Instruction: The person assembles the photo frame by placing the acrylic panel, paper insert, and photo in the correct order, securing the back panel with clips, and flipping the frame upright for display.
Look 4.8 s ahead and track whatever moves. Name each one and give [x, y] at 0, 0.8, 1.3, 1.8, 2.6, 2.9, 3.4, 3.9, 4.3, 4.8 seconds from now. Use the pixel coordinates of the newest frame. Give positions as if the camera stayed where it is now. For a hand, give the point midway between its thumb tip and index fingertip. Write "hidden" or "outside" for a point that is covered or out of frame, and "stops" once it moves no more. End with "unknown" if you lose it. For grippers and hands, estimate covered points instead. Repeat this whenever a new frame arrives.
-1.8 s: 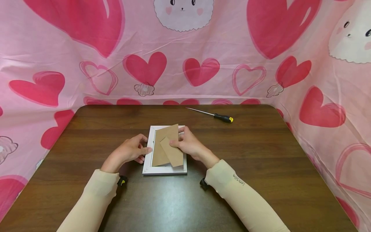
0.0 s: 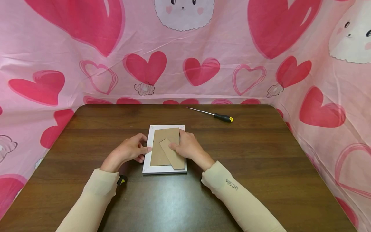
left hand: [148, 147] [148, 147] [148, 147] [148, 147] [148, 147] [148, 147] [148, 148] [149, 149] [152, 151] [156, 152]
right hand: [173, 139] [174, 138] [174, 139] [173, 144] [172, 143] [172, 143] [172, 143] [172, 143] [174, 144] [204, 122]

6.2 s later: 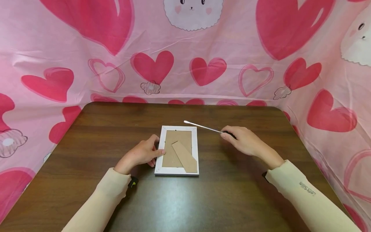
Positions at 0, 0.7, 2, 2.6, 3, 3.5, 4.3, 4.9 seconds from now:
black and yellow screwdriver: [217, 131] [217, 164] [215, 171] stops
right hand: [222, 136] [224, 170] [219, 177] [217, 178] [213, 177] [214, 177] [213, 176] [215, 179]

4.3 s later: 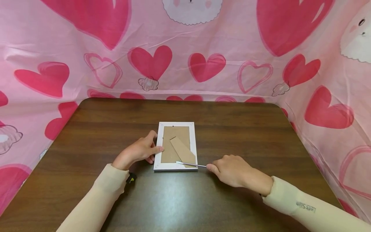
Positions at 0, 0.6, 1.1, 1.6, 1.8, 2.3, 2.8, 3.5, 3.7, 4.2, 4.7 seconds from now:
black and yellow screwdriver: [213, 168] [213, 168] [212, 168] [211, 166] [212, 164] [212, 160] [213, 139] [224, 143] [223, 144] [222, 144] [222, 140]
right hand: [211, 172] [213, 176] [211, 175] [209, 171] [210, 170] [213, 164] [214, 144] [223, 149] [223, 150] [224, 150] [224, 145]

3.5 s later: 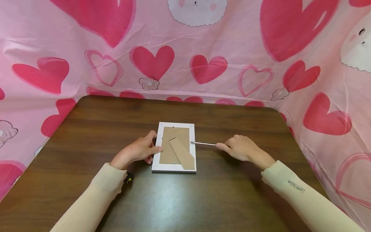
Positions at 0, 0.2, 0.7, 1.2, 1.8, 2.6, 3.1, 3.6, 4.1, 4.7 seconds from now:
black and yellow screwdriver: [223, 146] [223, 146] [222, 146] [222, 142] [220, 137] [213, 131] [207, 130] [216, 132] [221, 143] [219, 141]
right hand: [223, 152] [222, 152] [223, 153] [224, 147] [222, 141] [214, 134] [207, 131] [215, 137] [220, 147] [217, 146]

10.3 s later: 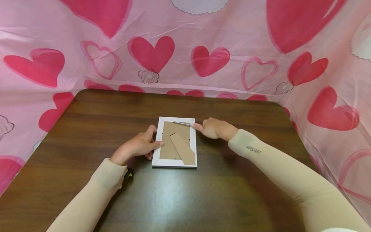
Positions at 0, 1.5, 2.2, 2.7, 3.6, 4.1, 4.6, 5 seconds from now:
black and yellow screwdriver: [202, 128] [202, 130] [194, 134] stops
right hand: [197, 128] [200, 134] [192, 139] [190, 138] [190, 137] [191, 138] stops

